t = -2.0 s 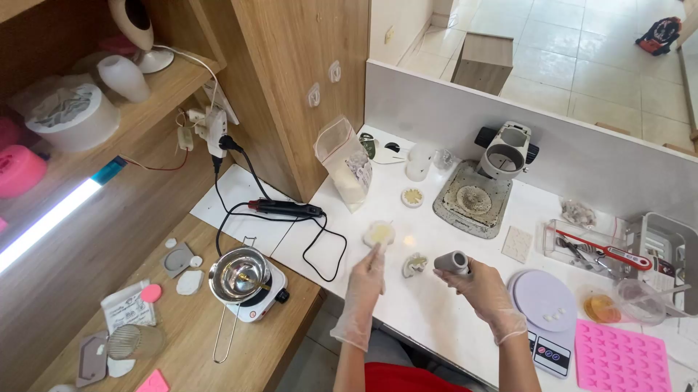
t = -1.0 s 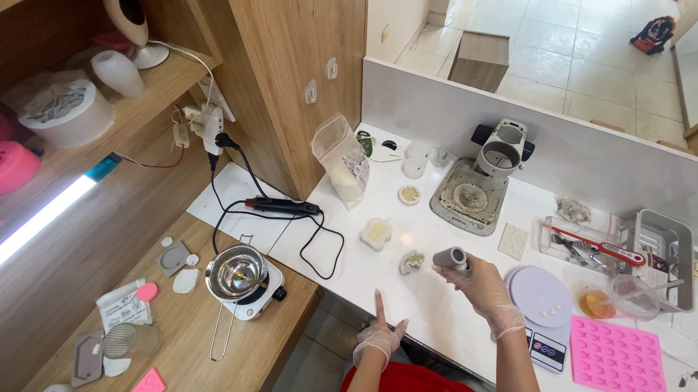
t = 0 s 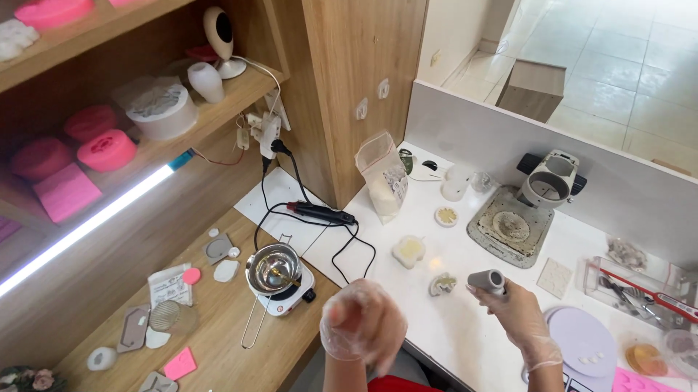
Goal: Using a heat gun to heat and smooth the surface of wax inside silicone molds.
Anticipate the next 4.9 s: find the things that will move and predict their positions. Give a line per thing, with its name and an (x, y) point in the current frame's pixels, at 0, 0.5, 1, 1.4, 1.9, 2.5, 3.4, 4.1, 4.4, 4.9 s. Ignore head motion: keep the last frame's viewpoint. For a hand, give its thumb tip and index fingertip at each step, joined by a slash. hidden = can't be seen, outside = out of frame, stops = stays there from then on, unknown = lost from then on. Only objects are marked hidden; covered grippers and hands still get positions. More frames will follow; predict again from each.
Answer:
gray handheld blower (mini heat gun): (487, 282) (490, 284) (491, 282) (495, 282) (498, 283) (510, 286) (532, 318) (513, 325) (513, 325) (484, 335)
left hand: (336, 313)/(356, 343) (444, 290)/(444, 285) (437, 290)/(410, 266) (436, 341)/(415, 308) (438, 343)/(413, 309) (444, 344)/(419, 309) (446, 337)/(436, 310) (444, 341)/(438, 314) stops
right hand: (471, 292)/(484, 287) (474, 296)/(488, 293) (474, 292)/(489, 291) (478, 291)/(490, 290) (480, 293)/(494, 293) (496, 296)/(502, 296) (512, 327)/(528, 331) (491, 327)/(506, 316) (492, 326)/(508, 325) (464, 341)/(477, 322)

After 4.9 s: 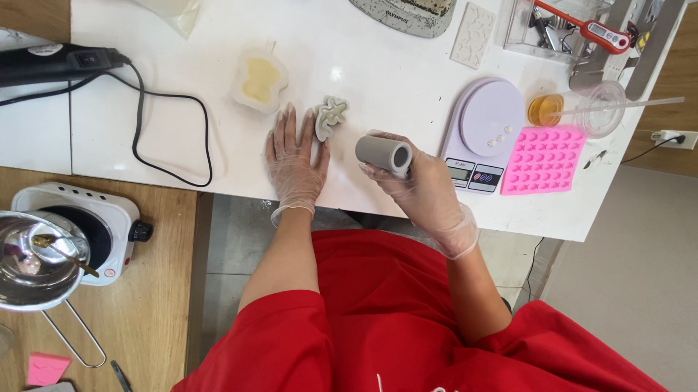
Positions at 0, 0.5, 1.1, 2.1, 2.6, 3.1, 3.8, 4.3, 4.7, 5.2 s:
gray handheld blower (mini heat gun): (385, 154) (426, 133) (409, 146) (408, 146) (411, 143) (420, 135) (432, 133) (448, 127) (465, 127) (467, 131)
left hand: (330, 139)/(314, 109) (330, 140)/(315, 111) (330, 141)/(315, 111) (331, 139)/(315, 111) (329, 141)/(304, 109) (331, 142)/(298, 109) (330, 141)/(299, 108) (330, 142)/(299, 109) (375, 200)/(373, 176) (367, 170)/(351, 147)
right hand: (359, 172)/(373, 137) (395, 144)/(414, 123) (379, 159)/(397, 126) (376, 162)/(393, 126) (380, 158)/(400, 127) (392, 149)/(410, 117) (402, 147)/(420, 136) (419, 140)/(433, 130) (431, 137)/(450, 124) (437, 146)/(454, 131)

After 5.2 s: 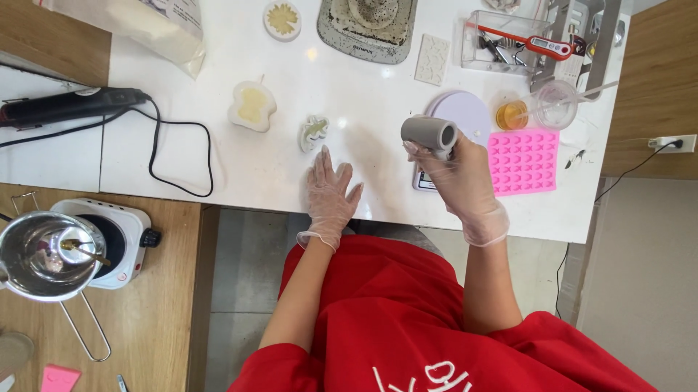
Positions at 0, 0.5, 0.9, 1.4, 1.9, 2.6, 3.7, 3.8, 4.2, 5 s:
gray handheld blower (mini heat gun): (430, 134) (432, 138) (433, 138) (428, 143) (433, 142) (437, 143) (435, 144) (437, 145) (434, 148) (432, 151)
left hand: (361, 185)/(347, 165) (377, 183)/(366, 159) (369, 192)/(361, 168) (369, 181)/(362, 154) (365, 189)/(364, 162) (371, 190)/(359, 160) (370, 184)/(362, 153) (369, 180)/(360, 155) (362, 177)/(351, 146) (362, 177)/(354, 145)
right hand: (406, 148)/(420, 135) (411, 153)/(423, 139) (409, 154)/(423, 141) (407, 157)/(422, 143) (411, 157)/(425, 142) (417, 158)/(431, 144) (414, 162)/(429, 146) (414, 161)/(429, 146) (413, 166)/(427, 148) (412, 171)/(426, 153)

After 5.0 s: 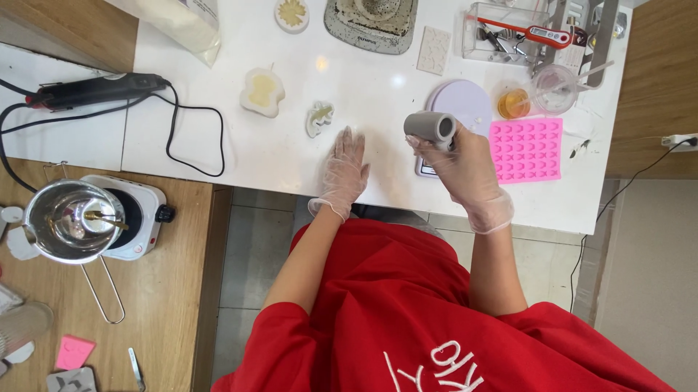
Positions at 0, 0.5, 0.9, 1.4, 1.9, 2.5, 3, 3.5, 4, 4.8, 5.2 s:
gray handheld blower (mini heat gun): (431, 127) (434, 126) (435, 123) (436, 124) (436, 124) (431, 123) (426, 120) (409, 102) (415, 97) (411, 97) (410, 103)
gold stirring spoon: (106, 220) (106, 220) (106, 220) (106, 220) (106, 220) (106, 220) (106, 220) (69, 220) (68, 214) (67, 214) (51, 217)
left hand: (369, 167)/(360, 136) (367, 171)/(362, 144) (349, 156)/(348, 149) (347, 153)/(344, 135) (345, 160)/(343, 143) (324, 161)/(338, 159) (179, 183)/(179, 178) (40, 227)/(39, 217) (45, 219)/(36, 213) (35, 218)/(26, 205) outside/(18, 210)
right hand: (413, 146)/(426, 130) (411, 143)/(426, 128) (412, 139)/(427, 124) (416, 140)/(430, 127) (417, 141)/(427, 129) (410, 138)/(421, 125) (402, 134)/(414, 125) (386, 123)/(396, 104) (393, 117)/(404, 101) (388, 120)/(402, 96) (389, 121)/(398, 106)

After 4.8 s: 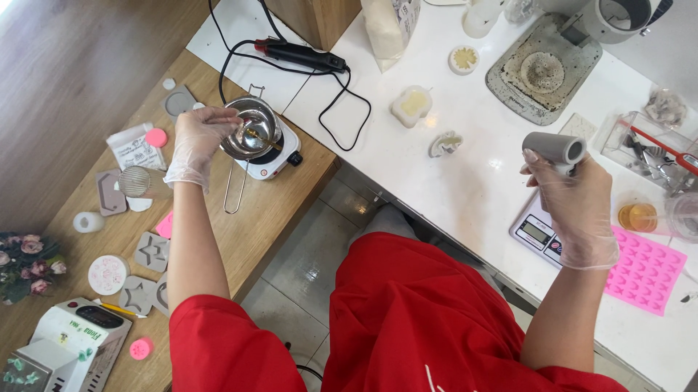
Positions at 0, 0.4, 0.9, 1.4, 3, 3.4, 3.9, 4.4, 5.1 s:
gray handheld blower (mini heat gun): (555, 149) (552, 153) (558, 155) (551, 156) (537, 170) (540, 170) (536, 169) (531, 171) (513, 175)
gold stirring spoon: (250, 132) (245, 127) (245, 129) (240, 125) (266, 148) stops
left hand: (236, 123)/(236, 114) (217, 94)/(233, 113) (231, 123)/(229, 111) (225, 107)/(229, 109) unknown
right hand: (525, 159)/(544, 147) (526, 161)/(537, 154) (531, 162)/(542, 155) (524, 163)/(534, 158) (516, 177)/(524, 180) (518, 176)/(526, 180) (515, 175)/(523, 180) (507, 177)/(517, 183) (489, 178)/(502, 186)

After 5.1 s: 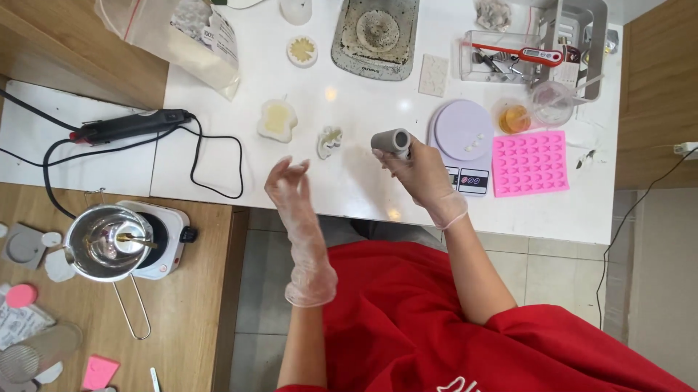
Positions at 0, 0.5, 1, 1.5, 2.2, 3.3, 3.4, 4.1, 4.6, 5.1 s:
gray handheld blower (mini heat gun): (392, 143) (399, 138) (380, 163) (373, 177) (375, 174) (375, 128) (373, 128) (370, 127) (362, 134) (361, 143)
left hand: (286, 185)/(287, 160) (343, 167)/(306, 141) (339, 164)/(323, 142) (346, 169)/(331, 147) (348, 176)/(334, 153) (349, 170)/(332, 145) stops
right hand: (373, 157)/(388, 156) (381, 150)/(394, 147) (368, 177)/(374, 148) (362, 188)/(367, 157) (360, 191)/(374, 173) (370, 130)/(372, 150) (368, 131)/(369, 151) (365, 132)/(367, 149) (355, 139)/(359, 158) (356, 151)/(363, 165)

